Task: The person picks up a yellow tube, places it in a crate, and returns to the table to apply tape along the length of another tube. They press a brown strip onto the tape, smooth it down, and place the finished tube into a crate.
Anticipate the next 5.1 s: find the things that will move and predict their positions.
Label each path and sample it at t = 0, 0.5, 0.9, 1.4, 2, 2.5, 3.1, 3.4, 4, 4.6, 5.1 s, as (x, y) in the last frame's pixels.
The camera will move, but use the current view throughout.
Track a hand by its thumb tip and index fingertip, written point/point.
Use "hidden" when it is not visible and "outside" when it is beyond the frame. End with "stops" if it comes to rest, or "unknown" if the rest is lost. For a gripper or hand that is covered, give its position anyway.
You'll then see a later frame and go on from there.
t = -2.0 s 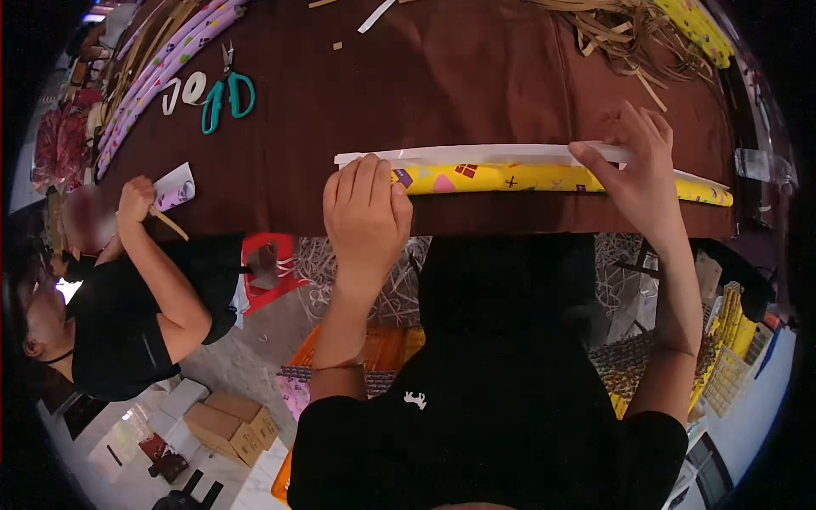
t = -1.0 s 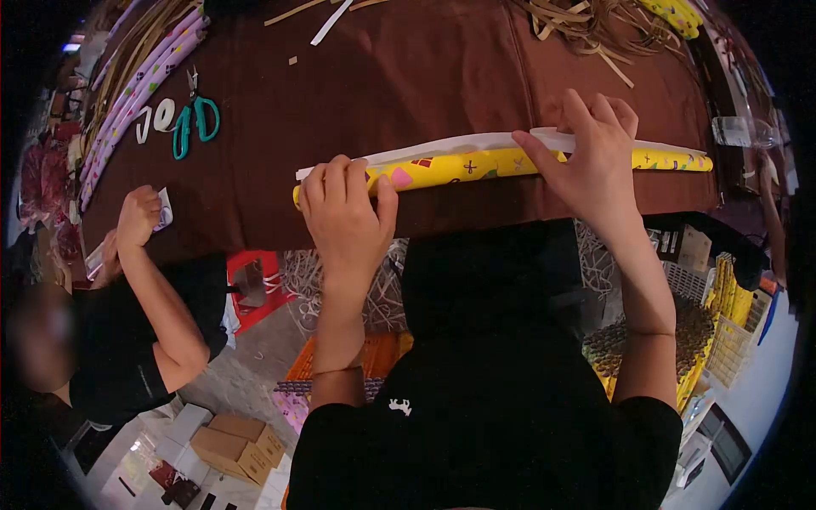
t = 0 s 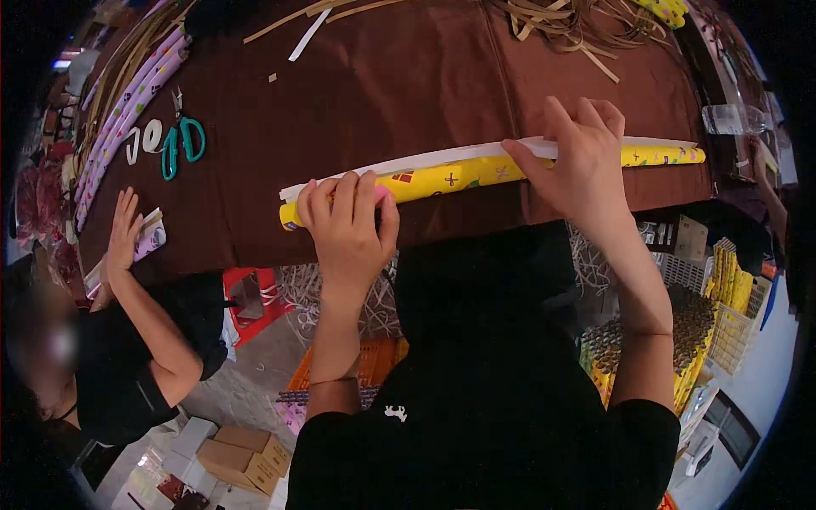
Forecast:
yellow patterned paper tube: (507, 167) (510, 167) (511, 167) (511, 168) (506, 166) (525, 166) (541, 160) (546, 161) (550, 160) (541, 162) (550, 161)
white tape roll: (541, 148) (530, 143) (528, 141) hidden hidden hidden (634, 132) (632, 131) (621, 130) (653, 134) (679, 139)
left hand: (384, 197)/(371, 176) (393, 202)/(370, 178) (395, 202)/(370, 179) (392, 202)/(370, 176) (452, 187)/(433, 159) (503, 178)/(495, 149) (500, 177)/(492, 147) (500, 176)/(492, 147) (502, 176)/(494, 147) (622, 170)/(602, 149) (612, 172)/(603, 139)
right hand: (515, 140)/(540, 119) (509, 138)/(536, 115) (505, 137)/(534, 115) (501, 136)/(526, 108) (500, 139)/(518, 98) (523, 134)/(546, 108) (615, 137)/(633, 102) (610, 137)/(631, 102) (602, 134)/(622, 101) (604, 132)/(623, 100) (666, 141)/(678, 122)

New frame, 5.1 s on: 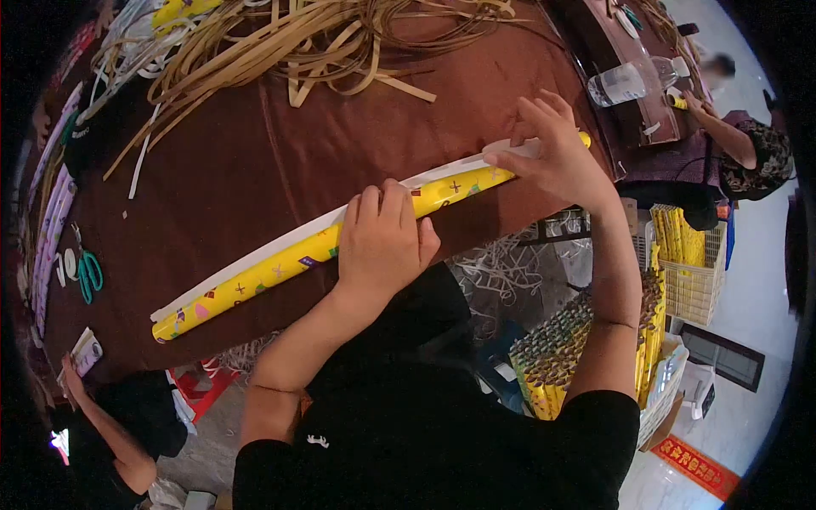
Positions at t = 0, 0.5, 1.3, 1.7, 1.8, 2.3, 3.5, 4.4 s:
yellow patterned paper tube: (334, 242) (345, 240) (349, 237) (338, 244) (330, 250) (293, 265) (341, 251) (354, 248)
white tape roll: (513, 149) (549, 141) hidden hidden hidden hidden hidden (569, 166)
left hand: (421, 224)/(402, 189) (417, 223)/(401, 195) (418, 224)/(402, 195) (410, 226)/(400, 195) (401, 230)/(395, 201) (344, 265)/(341, 220) (446, 229)/(455, 200) (442, 227)/(454, 198)
right hand: (491, 161)/(510, 126) (528, 149)/(550, 115) (517, 142)/(535, 111) (513, 147)/(531, 104) (509, 151)/(530, 109) (463, 181)/(488, 128) (559, 175)/(572, 147) (550, 169)/(576, 140)

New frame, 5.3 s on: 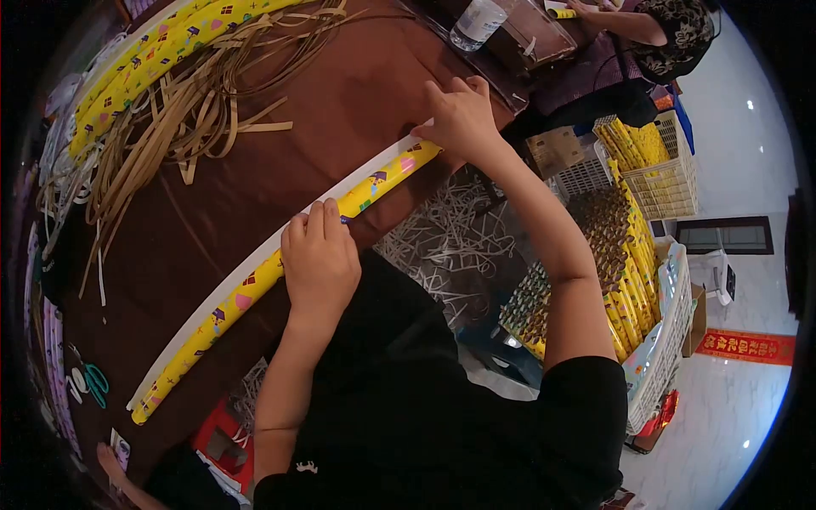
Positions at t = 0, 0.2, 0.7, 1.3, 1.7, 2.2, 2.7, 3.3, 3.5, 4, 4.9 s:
yellow patterned paper tube: (260, 280) (257, 281) (237, 301) (245, 290) (251, 294) (246, 304) (254, 295) (254, 295) (254, 296) (254, 294) (234, 317)
white tape roll: hidden hidden hidden (453, 113) (448, 110) hidden hidden (445, 112) (442, 101) (400, 62) (400, 62)
left hand: (342, 226)/(331, 199) (351, 215)/(335, 199) (406, 120)/(404, 139) (422, 137)/(422, 123) (425, 133)/(421, 129) (421, 128)/(418, 131) (423, 128)/(419, 131) (424, 132)/(417, 130) (422, 131)/(416, 126) (367, 52)/(390, 64) (212, 361)/(187, 350)
right hand: (419, 133)/(430, 92) (419, 133)/(429, 94) (424, 128)/(433, 97) (447, 128)/(452, 106) (442, 126)/(441, 107) (435, 135)/(434, 128) (436, 130)/(437, 126) (437, 124)/(445, 89) (434, 105)/(448, 81) (393, 162)/(404, 139) (395, 166)/(389, 137)

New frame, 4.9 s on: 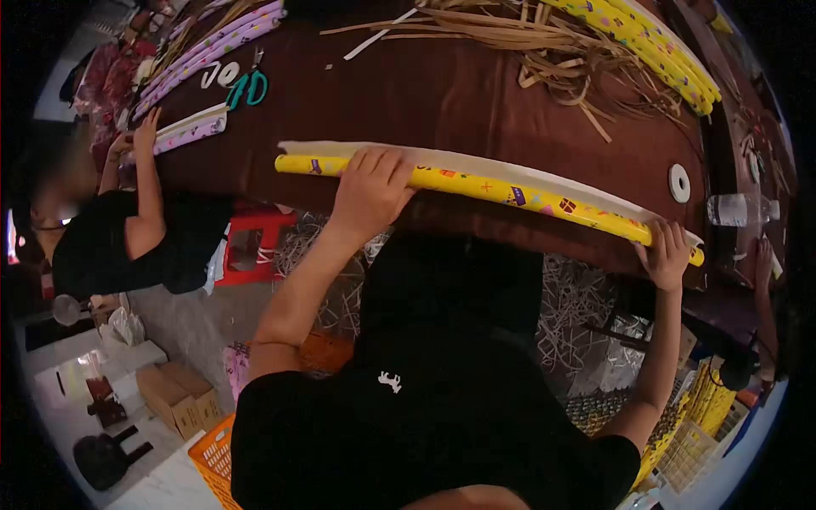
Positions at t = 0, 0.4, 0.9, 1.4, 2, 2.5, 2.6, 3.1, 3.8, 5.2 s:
yellow patterned paper tube: (497, 191) (510, 200) (475, 189) (474, 198) (502, 200) (505, 202) (501, 203) stops
left hand: (407, 190)/(410, 161) (422, 194)/(424, 170) (426, 196)/(426, 168) (423, 201)/(419, 175) (335, 169)/(328, 156) (292, 159)/(280, 137) (289, 160)/(277, 135) (289, 161)/(277, 136) (291, 157)/(275, 138) (282, 157)/(266, 137)
right hand: (635, 237)/(653, 219) (589, 250)/(602, 216) (521, 209)/(534, 187) (307, 154)/(309, 142) (312, 153)/(304, 149) (297, 157)/(300, 149) (292, 161)/(296, 150) (295, 160)/(304, 152) (298, 157)/(304, 151) (302, 132)/(306, 134)

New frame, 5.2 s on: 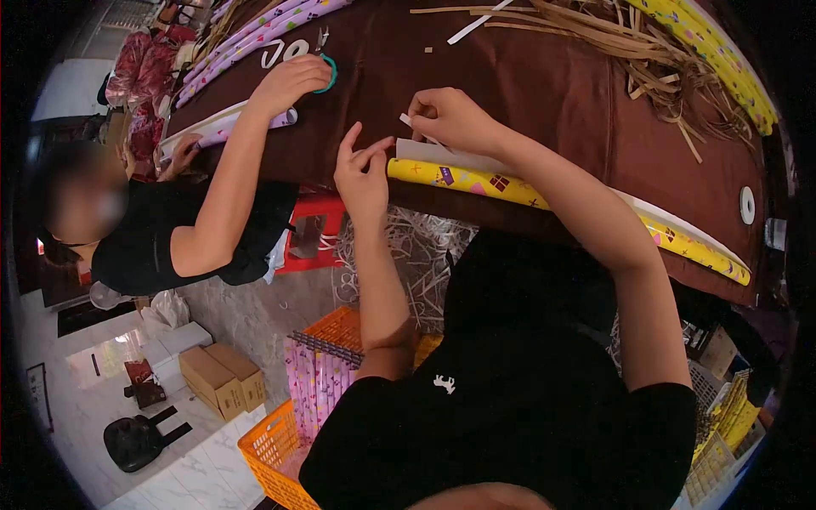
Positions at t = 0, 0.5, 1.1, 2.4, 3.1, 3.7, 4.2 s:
yellow patterned paper tube: (625, 222) (624, 222) (626, 222) (631, 221) (640, 225) (671, 240) (655, 234)
white tape backing strip: (427, 135) (428, 133) (431, 132) (570, 97) hidden hidden hidden
left hand: (384, 148)/(361, 125) (389, 144)/(372, 124) (392, 142)/(376, 115) (575, 222)/(596, 195) (583, 225)/(597, 195) (575, 216)/(587, 193) (567, 218)/(585, 197)
right hand: (413, 123)/(416, 125) (408, 119)/(413, 122) (412, 115)/(418, 121) (559, 2)/(549, 0) unknown

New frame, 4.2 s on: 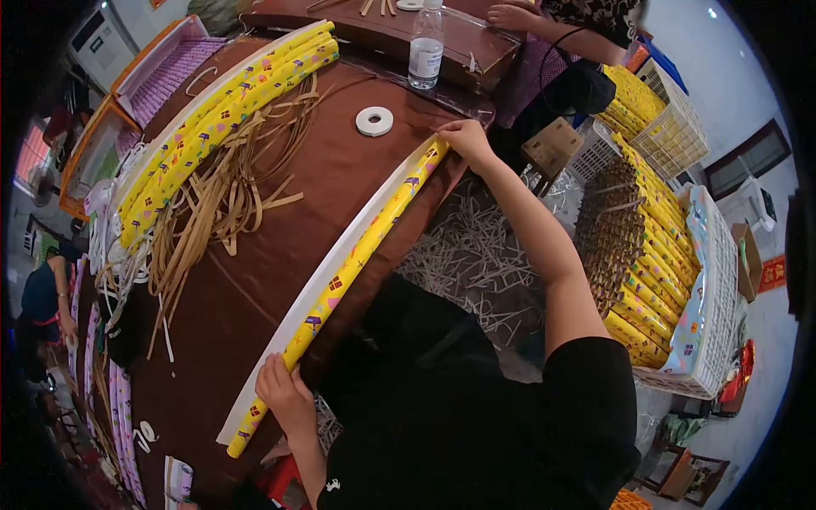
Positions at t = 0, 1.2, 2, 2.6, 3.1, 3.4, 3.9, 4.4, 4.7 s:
yellow patterned paper tube: (334, 288) (332, 290) (305, 328) (291, 323) (286, 332) (290, 324) stops
long brown paper strip: hidden hidden hidden hidden hidden hidden (183, 312) (210, 330) (236, 342)
left hand: (293, 371)/(278, 355) (292, 372)/(277, 353) (294, 370)/(275, 356) (288, 355)/(265, 344) (287, 356)/(264, 344) (287, 355)/(264, 341) (285, 356)/(248, 341) (284, 359)/(258, 338) (284, 358)/(258, 335)
right hand: (437, 135)/(437, 134) (431, 137)/(430, 134) (372, 213)/(357, 197) (338, 269)/(309, 261) (226, 248)/(215, 242) (183, 242)/(179, 237) (212, 304)/(200, 304) (321, 362)/(286, 360) (356, 392)/(351, 390)

